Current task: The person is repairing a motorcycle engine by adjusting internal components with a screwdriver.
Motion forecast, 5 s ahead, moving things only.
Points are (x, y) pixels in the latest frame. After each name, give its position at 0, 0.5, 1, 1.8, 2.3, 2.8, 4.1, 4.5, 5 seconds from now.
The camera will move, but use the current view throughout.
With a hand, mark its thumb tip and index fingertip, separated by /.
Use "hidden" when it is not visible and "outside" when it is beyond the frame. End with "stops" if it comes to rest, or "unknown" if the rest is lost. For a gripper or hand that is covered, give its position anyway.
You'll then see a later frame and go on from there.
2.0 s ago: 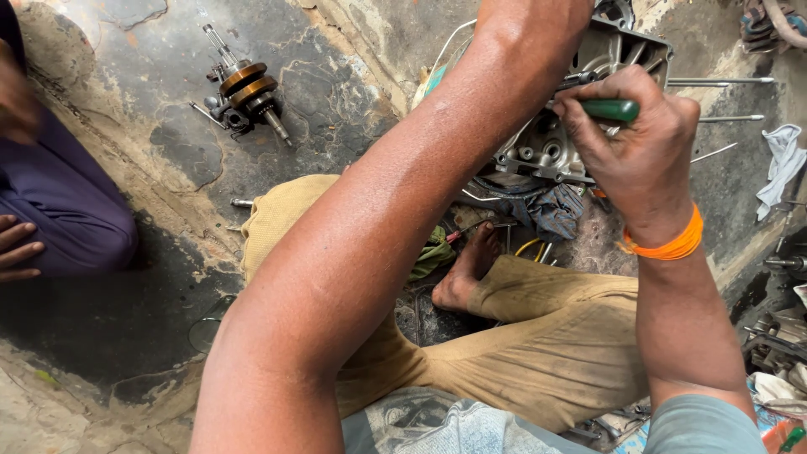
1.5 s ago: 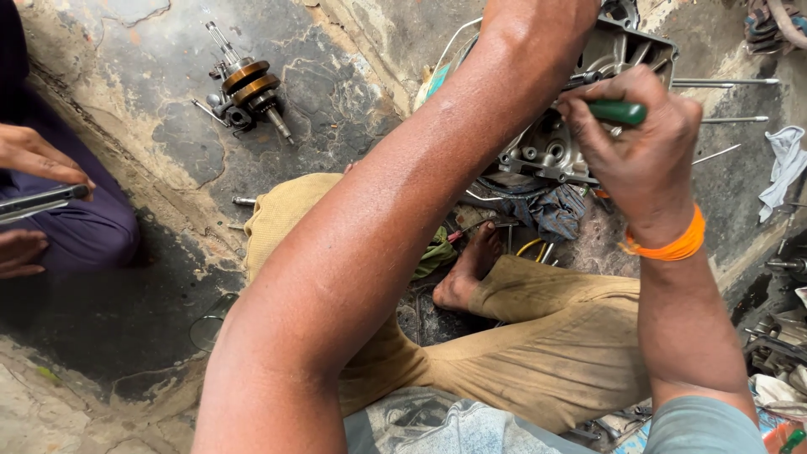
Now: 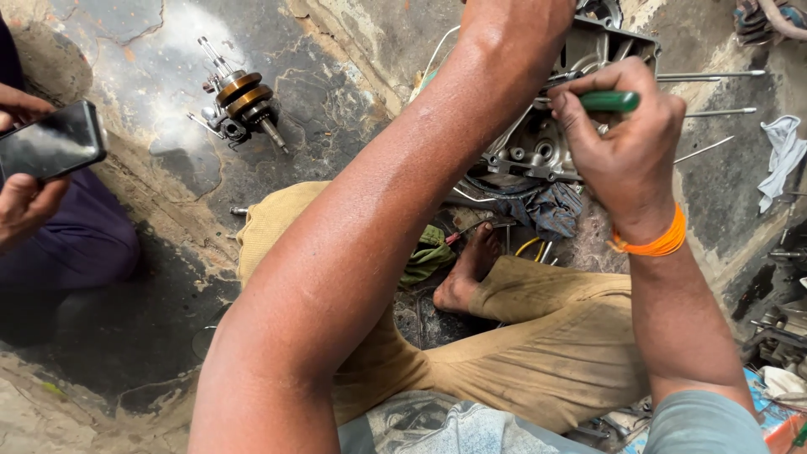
green-handled screwdriver: (588, 101) (591, 106) (600, 94) (587, 108) (599, 111) (601, 113) (587, 112) (588, 111) (592, 105)
left hand: (532, 48)/(540, 23) (528, 35)/(535, 28) (525, 40)/(533, 28) (521, 42)/(531, 35) (520, 45)/(531, 29) (520, 26)/(525, 25) (527, 28)/(527, 25) stops
right hand: (571, 88)/(581, 96) (570, 89)/(582, 99) (574, 86)/(590, 94) (561, 105)/(570, 98) (581, 114)/(581, 102) (582, 110)/(591, 110) (559, 100)/(573, 109) (564, 97)/(579, 111) (575, 94)/(583, 102)

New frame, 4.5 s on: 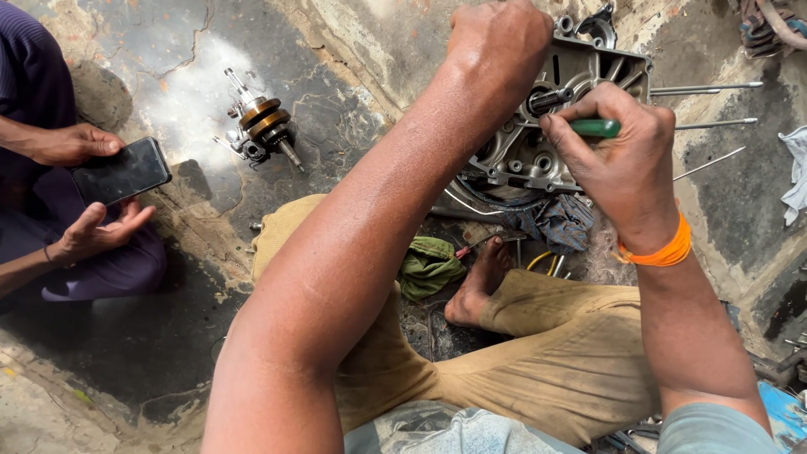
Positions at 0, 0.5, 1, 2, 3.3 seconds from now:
left hand: (518, 53)/(520, 49) (515, 56)/(519, 50) (518, 49)/(516, 47) (490, 75)/(489, 50) (491, 84)/(497, 53)
right hand: (549, 114)/(563, 126) (558, 110)/(567, 117) (557, 130)/(564, 126) (551, 124)/(558, 125) (543, 106)/(551, 119)

